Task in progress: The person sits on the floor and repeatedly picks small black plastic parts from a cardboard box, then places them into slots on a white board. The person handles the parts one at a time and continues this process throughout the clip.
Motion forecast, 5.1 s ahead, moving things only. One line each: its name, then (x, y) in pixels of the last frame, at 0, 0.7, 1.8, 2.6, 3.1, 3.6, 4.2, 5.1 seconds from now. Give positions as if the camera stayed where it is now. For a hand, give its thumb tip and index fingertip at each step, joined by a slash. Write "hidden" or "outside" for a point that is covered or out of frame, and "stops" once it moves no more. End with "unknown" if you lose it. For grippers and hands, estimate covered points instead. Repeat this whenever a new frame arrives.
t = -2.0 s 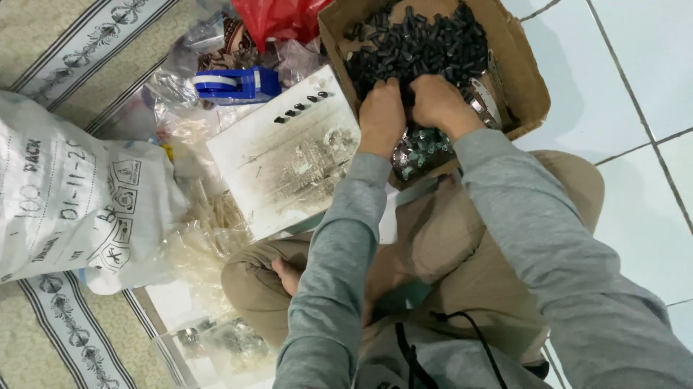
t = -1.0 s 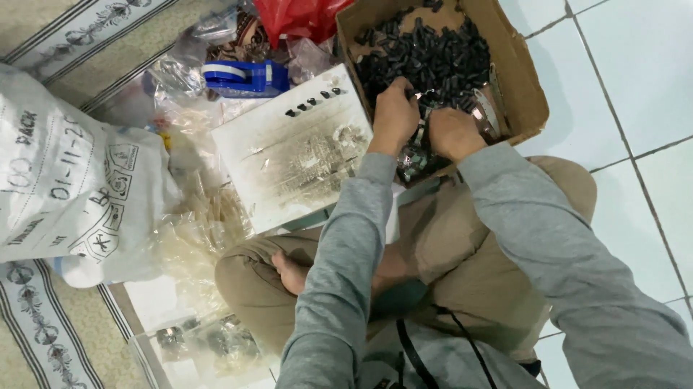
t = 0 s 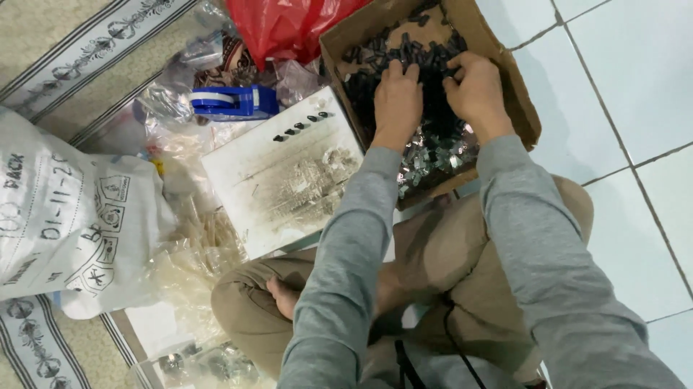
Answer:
small black plastic part: hidden hidden hidden (310, 194) (306, 195) (311, 195) (290, 177) (264, 147)
left hand: (417, 85)/(413, 75) (408, 94)/(413, 93) (406, 102)/(408, 93) (290, 210)/(294, 202) (292, 205)/(292, 197) (298, 208)/(297, 199) (281, 189)/(279, 178) (281, 181)/(260, 153)
right hand: (449, 79)/(449, 67) (425, 92)/(424, 86) (431, 84)/(429, 86) (310, 198)/(307, 197) (302, 200)/(300, 202) (309, 204)/(308, 207) (277, 186)/(277, 182) (261, 159)/(252, 155)

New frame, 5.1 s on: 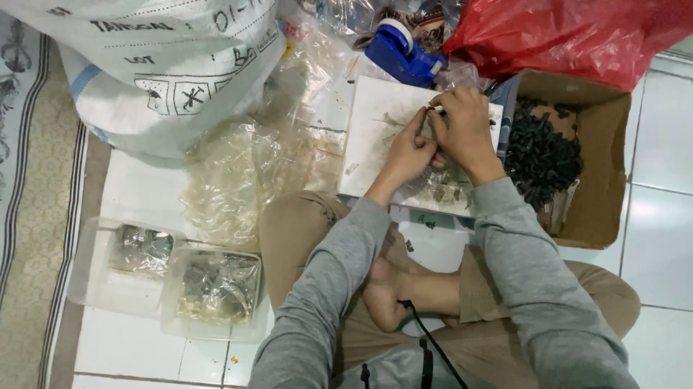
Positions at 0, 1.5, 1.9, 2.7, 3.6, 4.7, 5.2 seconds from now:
small black plastic part: hidden hidden hidden hidden (507, 178) (466, 164) (462, 167)
left hand: (434, 144)/(426, 109) (550, 145)/(548, 139) (534, 145)/(532, 140) (534, 160)/(533, 156) (508, 173)/(502, 172) (460, 162)/(462, 155) (459, 166)/(461, 159)
right hand: (432, 114)/(434, 106) (551, 168)/(548, 160) (554, 164)/(549, 155) (556, 163)/(545, 163) (580, 170)/(573, 169) (473, 165)/(468, 164) (465, 169)/(461, 168)

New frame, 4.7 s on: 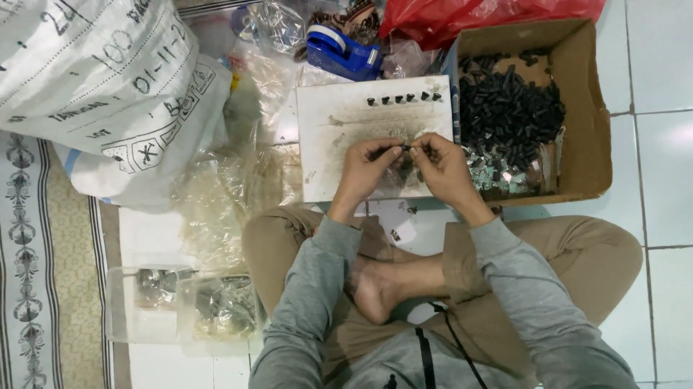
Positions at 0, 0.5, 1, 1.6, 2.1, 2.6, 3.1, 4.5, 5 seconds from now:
small black plastic part: (406, 148) (406, 150) (408, 145) (362, 100) stops
left hand: (398, 147)/(401, 139) (401, 151)/(403, 144) (400, 146)/(402, 138) (356, 135)/(340, 108) (361, 133)/(348, 107) (364, 134)/(349, 107) (356, 150)/(337, 123) (398, 219)/(400, 209) (502, 136)/(504, 122)
right hand: (413, 147)/(409, 147) (412, 151)/(408, 152) (410, 147)/(411, 141) (362, 101)/(361, 96) (363, 106)/(357, 96) (459, 115)/(456, 109) (500, 175)/(501, 170) (492, 197)/(491, 185) (514, 141)/(514, 136)

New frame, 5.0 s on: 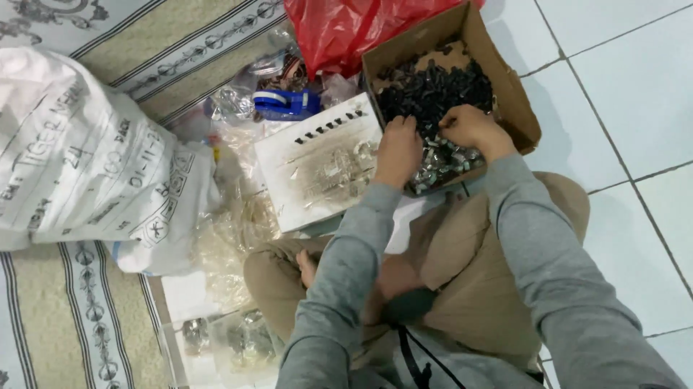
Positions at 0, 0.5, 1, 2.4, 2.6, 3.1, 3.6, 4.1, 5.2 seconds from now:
small black plastic part: hidden hidden hidden hidden (346, 160) (340, 163) (340, 166) (339, 156) (288, 146)
left hand: (414, 133)/(413, 122) (426, 111)/(421, 105) (430, 110)/(431, 108) (400, 121)/(400, 116) (342, 165)/(345, 158) (326, 167)/(328, 160) (325, 168)/(330, 162) (324, 161)/(328, 154) (288, 168)/(278, 151)
right hand: (438, 131)/(442, 126) (440, 116)/(445, 113) (442, 103)/(443, 102) (424, 95)/(422, 96) (369, 140)/(364, 138) (341, 159)/(338, 159) (341, 164)/(341, 164) (339, 154)/(336, 151) (285, 149)/(283, 146)

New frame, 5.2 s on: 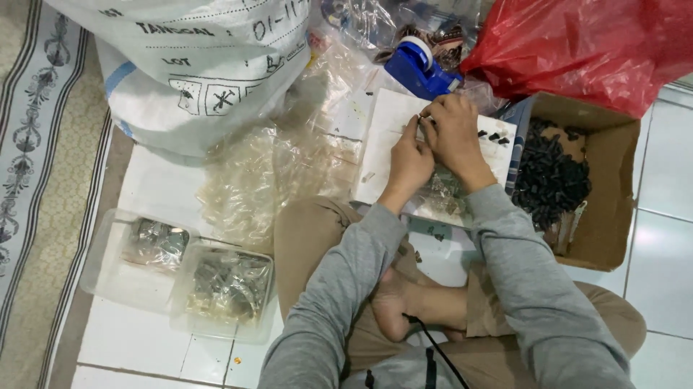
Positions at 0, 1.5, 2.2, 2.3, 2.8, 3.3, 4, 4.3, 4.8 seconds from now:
left hand: (422, 143)/(416, 117) (557, 214)/(553, 206) (542, 189)/(543, 185) (540, 188)/(542, 186) (540, 194)/(540, 190) (559, 185)/(560, 180) (479, 170)/(481, 165) (487, 170)/(490, 164) (483, 174)/(488, 168)
right hand: (424, 120)/(426, 115) (568, 196)/(570, 198) (563, 192)/(553, 191) (564, 192)/(556, 192) (559, 191)/(550, 201) (569, 183)/(559, 187) (505, 179)/(500, 179) (498, 177)/(494, 178) (493, 181)/(488, 182)

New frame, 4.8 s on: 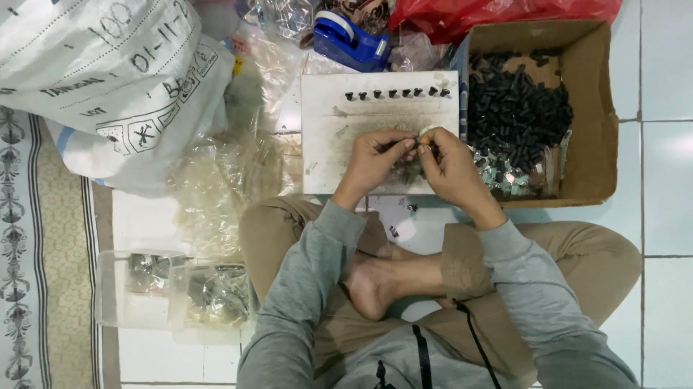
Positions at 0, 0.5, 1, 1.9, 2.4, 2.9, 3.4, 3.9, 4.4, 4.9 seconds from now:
small black plastic part: (417, 139) (416, 129) (337, 92) stops
left hand: (410, 139)/(414, 132) (409, 134)/(411, 121) (321, 119)/(312, 99) (329, 120)/(324, 99) (335, 123)/(327, 102) (344, 142)/(327, 119) (427, 217)/(432, 201) (437, 210)/(444, 201) (522, 144)/(520, 133) (518, 133)/(520, 136)
right hand: (420, 144)/(417, 146) (420, 135)/(415, 130) (333, 92)/(331, 87) (335, 104)/(329, 91) (403, 165)/(402, 158) (442, 182)/(442, 176) (444, 192)/(442, 184) (482, 196)/(481, 187) (551, 144)/(543, 138) (553, 130)/(548, 127)

